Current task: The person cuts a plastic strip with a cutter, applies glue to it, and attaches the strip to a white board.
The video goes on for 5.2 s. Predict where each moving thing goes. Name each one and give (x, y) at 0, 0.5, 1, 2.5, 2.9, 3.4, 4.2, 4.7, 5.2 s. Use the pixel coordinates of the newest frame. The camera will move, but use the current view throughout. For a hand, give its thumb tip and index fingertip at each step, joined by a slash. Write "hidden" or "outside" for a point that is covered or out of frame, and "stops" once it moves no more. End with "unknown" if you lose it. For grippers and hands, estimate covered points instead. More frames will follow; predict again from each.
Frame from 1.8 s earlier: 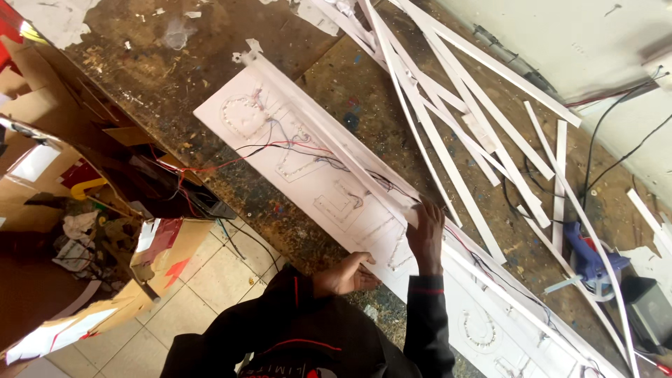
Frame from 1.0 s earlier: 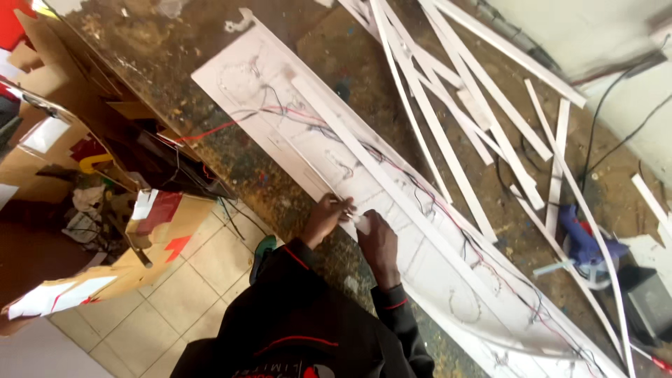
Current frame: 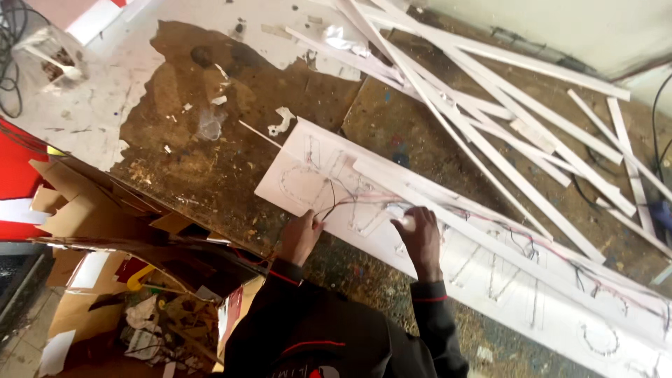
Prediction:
long white plastic strip: (460, 237) (448, 239) (463, 245) (462, 215) (457, 227) (466, 238) (435, 284) (431, 278) (434, 271)
small white glue bottle: (407, 222) (347, 182) (347, 162) (348, 127) (339, 138) (350, 179) (369, 250) (371, 252) (353, 244)
red and black wires: (313, 218) (274, 207) (238, 142) (279, 13) (264, 71) stops
left hand: (324, 226)/(315, 227) (304, 191)/(301, 194) (235, 137)/(239, 133) (310, 45)/(291, 49) (301, 133)/(315, 107) (322, 151)/(319, 130) (265, 203)/(251, 194) (276, 196)/(249, 186) (280, 199)/(257, 186)
right hand: (391, 223)/(402, 217) (331, 182)/(331, 175) (334, 165)/(335, 162) (333, 120)/(336, 133) (330, 135)/(338, 137) (364, 157)/(375, 148) (362, 252)/(362, 247) (365, 253)/(363, 246) (349, 242)/(349, 240)

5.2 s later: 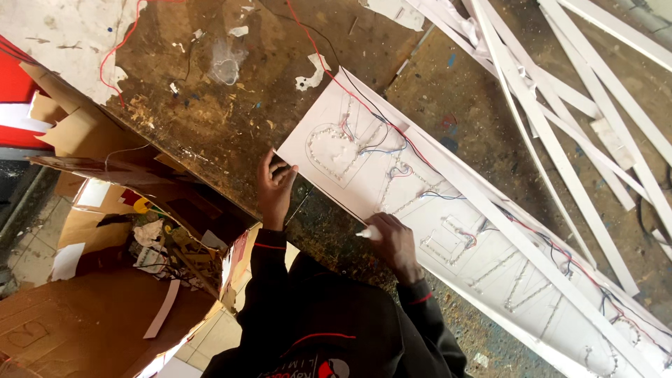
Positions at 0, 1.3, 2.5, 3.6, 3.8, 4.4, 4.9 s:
long white plastic strip: (454, 286) (453, 290) (464, 265) (470, 279) (471, 278) (462, 289) (459, 300)
small white glue bottle: (370, 233) (368, 227) (315, 149) (338, 166) (338, 167) (378, 201) (385, 184)
right hand: (366, 231)/(366, 228) (357, 225)/(360, 219) (297, 145)/(309, 138) (322, 162)/(330, 156) (327, 166)/(334, 161) (368, 201)/(374, 196) (370, 189)/(378, 176)

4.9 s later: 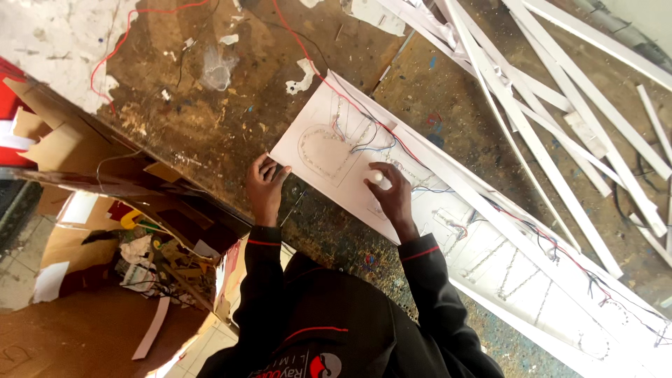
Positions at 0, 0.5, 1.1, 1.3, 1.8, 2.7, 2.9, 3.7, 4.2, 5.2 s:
long white plastic strip: (456, 286) (443, 286) (445, 284) (444, 283) (442, 283) (444, 284) (445, 286) (468, 290) (496, 299) (497, 301)
small white glue bottle: (378, 177) (373, 178) (373, 178) (373, 178) (373, 178) (373, 178) (373, 178) (373, 178) (369, 173) (423, 223)
left hand: (291, 170)/(267, 156) (289, 167)/(267, 156) (291, 168)/(267, 155) (291, 167)/(267, 155) (291, 167)/(266, 154) (291, 166)/(267, 154) (290, 166)/(265, 154) (384, 230)/(351, 211) (380, 226)/(351, 212) (379, 226)/(352, 213)
right hand: (364, 182)/(371, 169) (362, 232)/(375, 222) (372, 230)/(378, 236) (372, 231)/(378, 236) (371, 230)/(376, 236) (370, 230)/(376, 234) (371, 231)/(376, 235) (378, 229)/(381, 234) (367, 188)/(369, 173) (409, 229)/(413, 222)

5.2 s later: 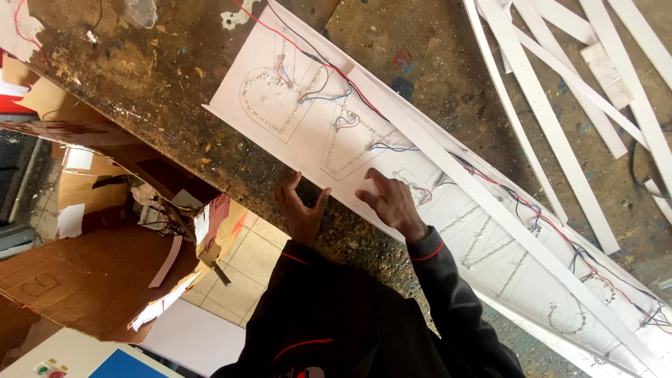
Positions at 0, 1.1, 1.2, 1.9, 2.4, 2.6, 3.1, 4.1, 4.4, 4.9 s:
long white plastic strip: (445, 275) (433, 279) (433, 282) (440, 276) (426, 274) (423, 269) (419, 270) (427, 273) (430, 274) (438, 281)
small white glue bottle: (371, 188) (362, 185) (357, 191) stops
left hand: (329, 189)/(299, 173) (326, 195)/(298, 177) (325, 195)/(297, 177) (327, 198)/(300, 180) (333, 218)/(332, 192) (336, 217)/(334, 192) (338, 220)/(332, 192) (364, 243)/(381, 232) (371, 247)/(382, 233) (415, 265)/(378, 233)
right hand: (356, 194)/(366, 185) (353, 190)/(361, 168) (363, 204)/(372, 185) (371, 223)/(374, 226) (368, 223)/(372, 227) (369, 223)/(373, 228) (366, 226)/(372, 228) (416, 265)/(422, 266) (417, 266)/(421, 266) (422, 269)/(422, 267)

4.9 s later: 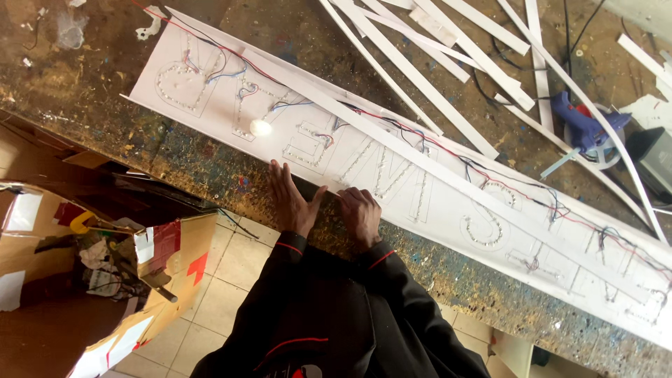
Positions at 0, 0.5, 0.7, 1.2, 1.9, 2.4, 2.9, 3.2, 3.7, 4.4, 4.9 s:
long white plastic strip: (352, 201) (355, 199) (353, 199) (356, 198) (364, 198) (366, 197) (365, 199) (363, 200) (361, 202) stops
small white glue bottle: (260, 127) (260, 127) (260, 127) (283, 116) (306, 150) (299, 148) (329, 157) (368, 179) (377, 167) stops
left hand: (325, 186)/(285, 162) (329, 184)/(284, 162) (329, 184)/(285, 161) (331, 184)/(285, 160) (333, 186)/(284, 163) (332, 186)/(284, 163) (332, 184)/(284, 161) (331, 183)/(284, 159) (329, 187)/(284, 164) (328, 190)/(284, 166) (334, 194)/(334, 189)
right hand: (337, 196)/(339, 197) (339, 194)/(338, 193) (315, 172)/(313, 169) (276, 127)/(284, 119) (297, 152)/(302, 147) (290, 151)/(295, 144) (317, 160)/(322, 153) (359, 181)/(367, 179) (366, 172)/(367, 160) (371, 213)/(371, 213) (370, 210)/(373, 213)

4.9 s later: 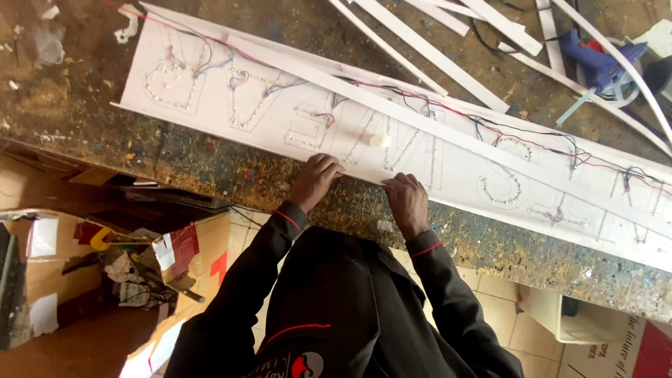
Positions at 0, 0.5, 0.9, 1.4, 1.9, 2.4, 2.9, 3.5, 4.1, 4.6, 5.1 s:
long white plastic strip: (368, 182) (366, 180) (368, 177) (362, 184) (366, 175) (368, 184) (374, 182) (383, 182) (394, 186) (391, 184) (380, 182)
small white glue bottle: (380, 141) (380, 141) (380, 141) (380, 141) (380, 141) (380, 141) (380, 141) (380, 141) (380, 141) (387, 142) (400, 167)
left hand: (342, 173)/(341, 168) (340, 172)/(338, 173) (342, 170)/(337, 170) (370, 187)/(376, 184) (382, 184)/(386, 183) (388, 189)/(393, 189) (395, 186)/(395, 185) (400, 190)/(405, 184) (429, 191)/(386, 181) (430, 191)/(377, 176) (429, 192)/(371, 179)
right hand: (381, 184)/(384, 187) (380, 184)/(383, 187) (381, 181)/(385, 185) (384, 190)/(388, 190) (394, 187)/(396, 188) (406, 194)/(405, 194) (424, 197)/(425, 195) (430, 198)/(431, 200) (431, 193)/(436, 199) (387, 156)/(391, 128) (396, 169)/(396, 157)

